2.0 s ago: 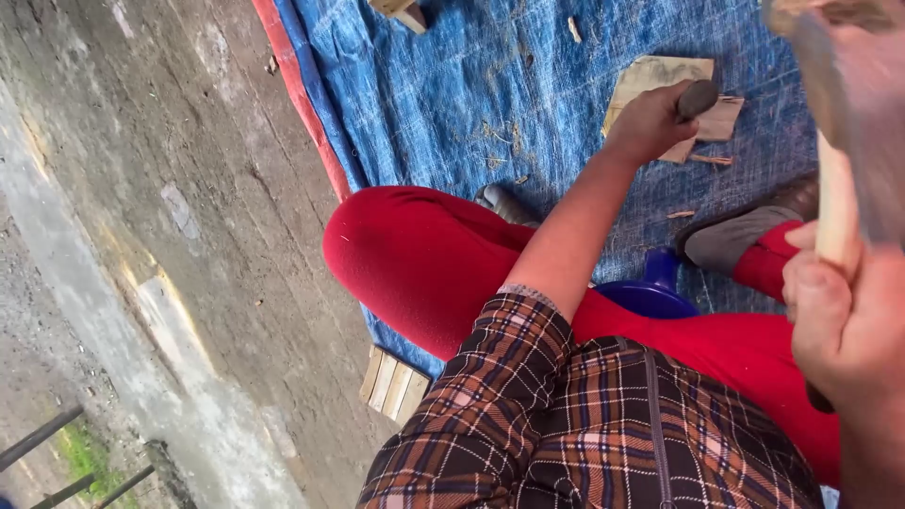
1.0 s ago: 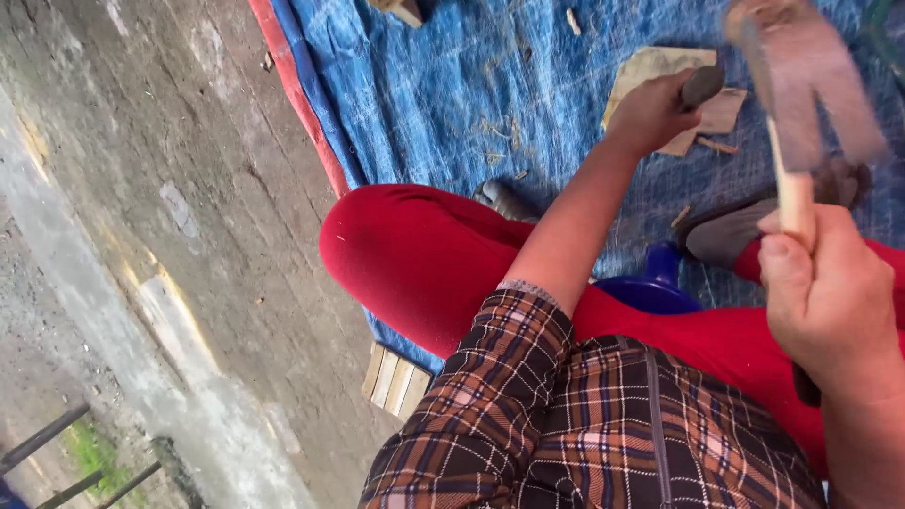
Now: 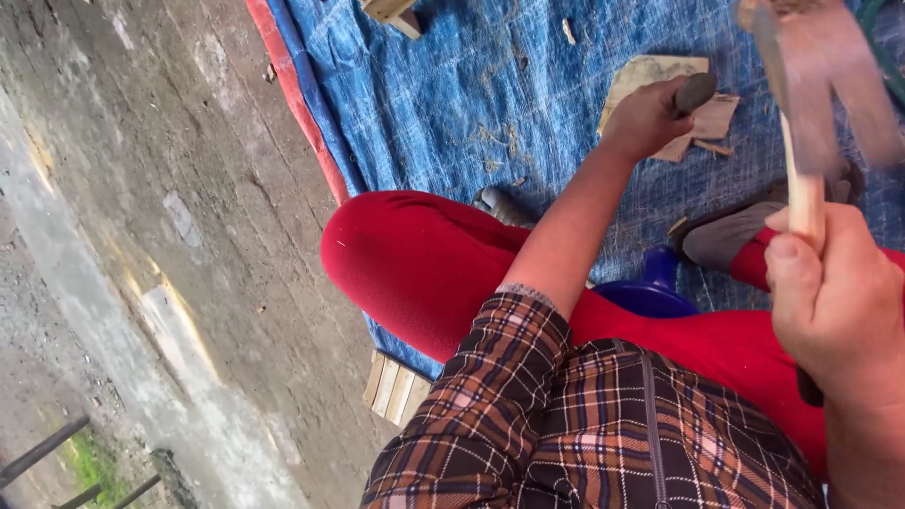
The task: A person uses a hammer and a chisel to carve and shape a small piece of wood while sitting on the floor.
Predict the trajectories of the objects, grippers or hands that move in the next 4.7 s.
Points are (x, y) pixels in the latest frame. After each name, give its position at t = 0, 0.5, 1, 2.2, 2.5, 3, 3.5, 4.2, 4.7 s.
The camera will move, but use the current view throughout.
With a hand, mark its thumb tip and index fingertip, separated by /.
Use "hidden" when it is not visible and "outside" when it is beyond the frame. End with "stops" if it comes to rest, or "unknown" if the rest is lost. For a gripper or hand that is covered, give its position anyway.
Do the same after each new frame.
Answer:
claw hammer: (806, 219) (788, 199) (744, 199) (762, 203) (759, 199) (774, 205) (765, 207) (758, 211) (758, 210)
dark-handled chisel: (683, 102) (682, 103) (704, 134) stops
left hand: (686, 124)/(698, 91) (674, 126)/(681, 101) (766, 39)/(768, 25) (836, 178)/(843, 131) (753, 199)/(725, 173) (656, 140)/(669, 118) (659, 136)/(664, 125) (663, 124)/(658, 123) (669, 113)/(672, 106)
right hand: (792, 241)/(789, 222) (780, 190)/(767, 206) (737, 170)/(729, 208) (817, 176)/(796, 194) (757, 164)/(732, 187) (769, 172)/(749, 201) (761, 178)/(741, 204) (751, 183)/(734, 207) (751, 184)/(735, 208)

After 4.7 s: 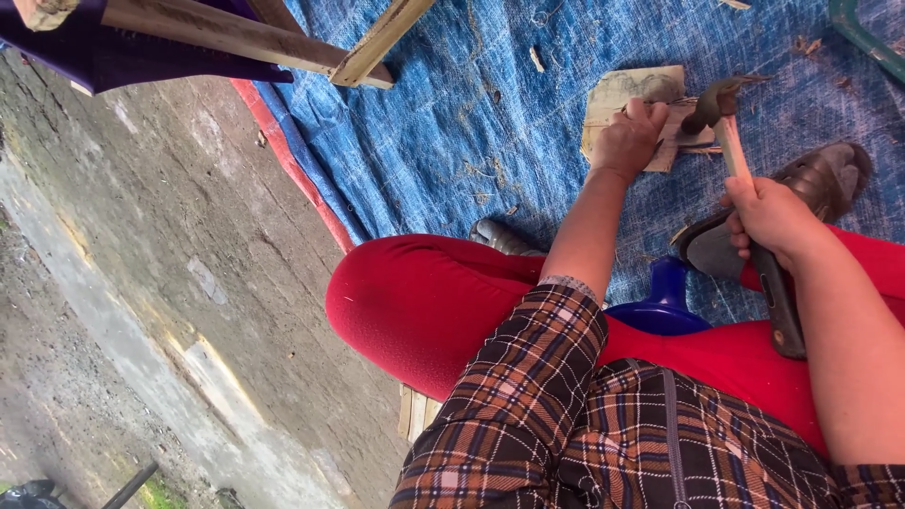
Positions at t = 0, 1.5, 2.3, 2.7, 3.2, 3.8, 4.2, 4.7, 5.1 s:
dark-handled chisel: (640, 172) (640, 172) (640, 172) (640, 172) (640, 172) (615, 193) (613, 201) (607, 190) (640, 191)
small wood splinter: hidden hidden (537, 123) (567, 110) stops
left hand: (644, 116)/(644, 110) (656, 124)/(657, 123) (555, 124)/(532, 116) (615, 141)/(620, 129) (627, 125)/(626, 127) (617, 210)/(599, 184) (593, 196)/(593, 178) (592, 132)/(573, 134) (617, 102)/(614, 78)

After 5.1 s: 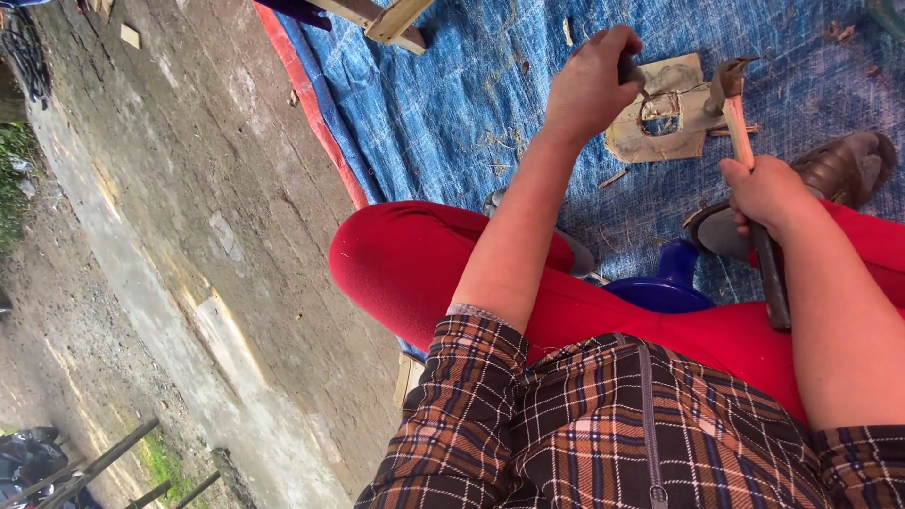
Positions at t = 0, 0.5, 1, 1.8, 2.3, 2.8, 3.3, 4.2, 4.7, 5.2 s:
claw hammer: (749, 181) (749, 183) (749, 179) (753, 142) (758, 142) (735, 157) (757, 185) (752, 171) (733, 152) (768, 163)
dark-handled chisel: (629, 73) (618, 69) (604, 63) (575, 75) (566, 77) (537, 99) (536, 104) (540, 102) (560, 91) (569, 86)
left hand: (635, 74)/(634, 49) (640, 68)/(615, 51) (638, 72)/(618, 53) (647, 73)/(609, 65) (649, 75)/(613, 68) (650, 89)/(626, 70) (647, 92)/(629, 80) (647, 87)/(616, 80) (652, 94)/(623, 71) (656, 93)/(631, 85)
right hand: (728, 164)/(729, 191) (725, 171)/(731, 193) (727, 168)/(737, 187) (728, 142)/(737, 145) (735, 132)/(742, 137) (719, 170)/(728, 157) (744, 190)/(734, 162) (732, 193)/(725, 193) (727, 175)/(719, 178) (741, 174)/(737, 174)

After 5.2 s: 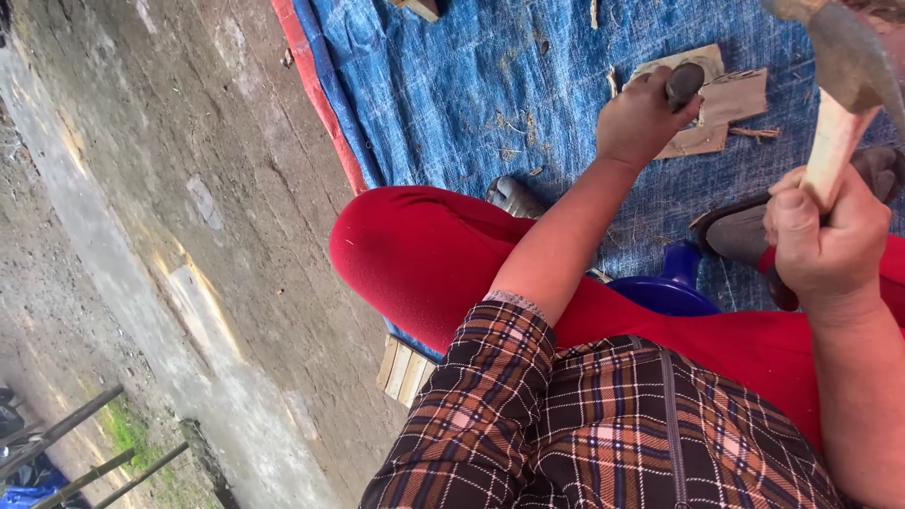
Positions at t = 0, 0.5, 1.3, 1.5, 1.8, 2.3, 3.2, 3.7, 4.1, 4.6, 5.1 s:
claw hammer: (822, 184) (818, 190) (837, 189) (747, 187) (802, 186) (812, 190) (800, 202) (800, 204) (786, 199) (851, 187) (823, 193)
right hand: (791, 192)/(785, 192) (780, 192)/(783, 198) (823, 198)/(807, 170) (738, 201)/(743, 191) (788, 211)/(781, 183) (800, 201)/(785, 187) (784, 218)/(786, 195) (783, 221)/(787, 194) (770, 220)/(779, 195) (839, 194)/(823, 185) (810, 199)/(795, 190)

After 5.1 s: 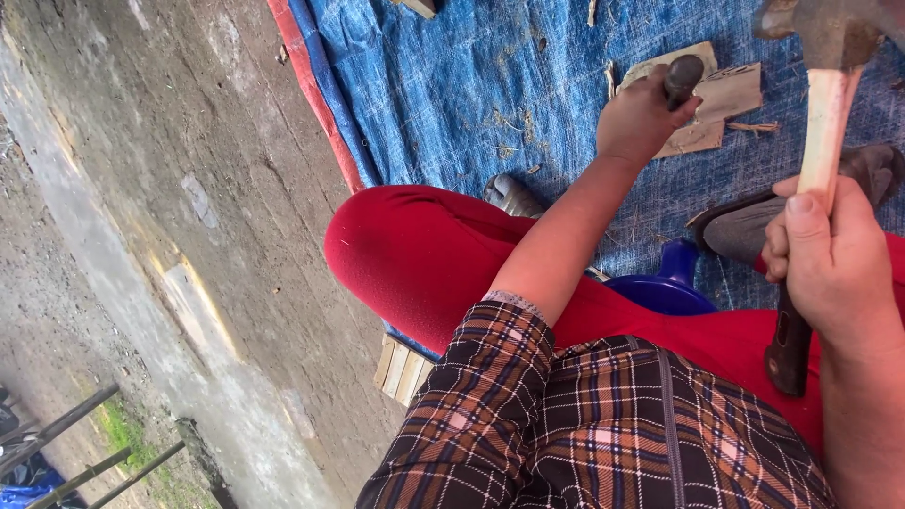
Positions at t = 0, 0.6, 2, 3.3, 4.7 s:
claw hammer: (816, 191) (772, 200) (798, 194) (757, 218) (750, 185)
dark-handled chisel: (680, 82) (688, 93) (681, 83) (692, 101) (655, 111)
left hand: (696, 99)/(666, 83) (697, 106)/(676, 83) (702, 94)/(667, 89) (709, 108)/(668, 100) (650, 96)/(646, 104)
right hand: (803, 197)/(788, 188) (757, 215)/(760, 193) (775, 203)/(774, 191) (759, 228)/(760, 208) (740, 161)/(737, 163)

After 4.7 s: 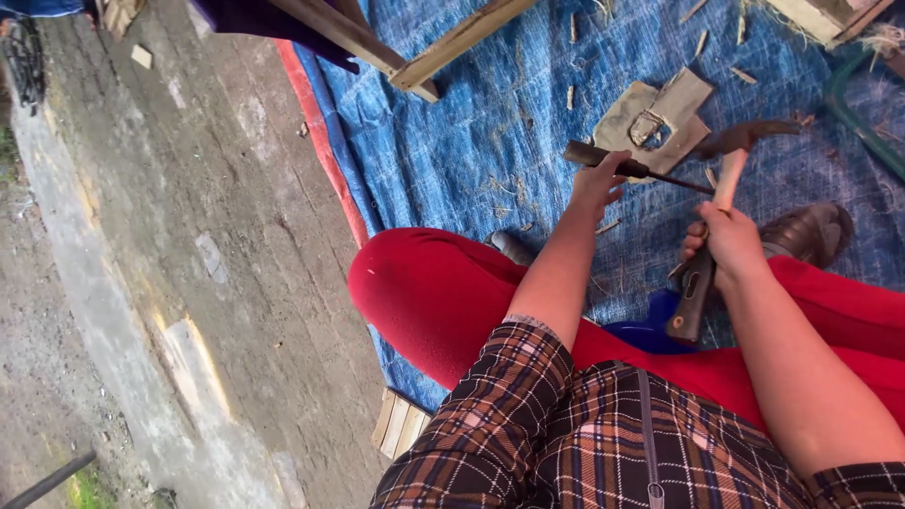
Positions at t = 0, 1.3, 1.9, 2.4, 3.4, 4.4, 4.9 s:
claw hammer: (714, 226) (711, 221) (727, 228) (724, 220) (728, 173) (711, 171) (700, 173)
dark-handled chisel: (629, 167) (626, 125) (635, 109) (640, 104) (645, 112) stops
left hand: (623, 154)/(621, 162) (647, 145)/(631, 119) (652, 121)/(638, 92) (663, 109)/(635, 92) (662, 120)/(646, 99) (667, 118)/(654, 96) (664, 116)/(653, 95)
right hand: (703, 206)/(701, 208) (706, 194)/(702, 200) (721, 198)/(721, 194) (720, 192)/(720, 190) (715, 169)/(710, 163) (700, 167)/(700, 174) (688, 176)/(697, 175)

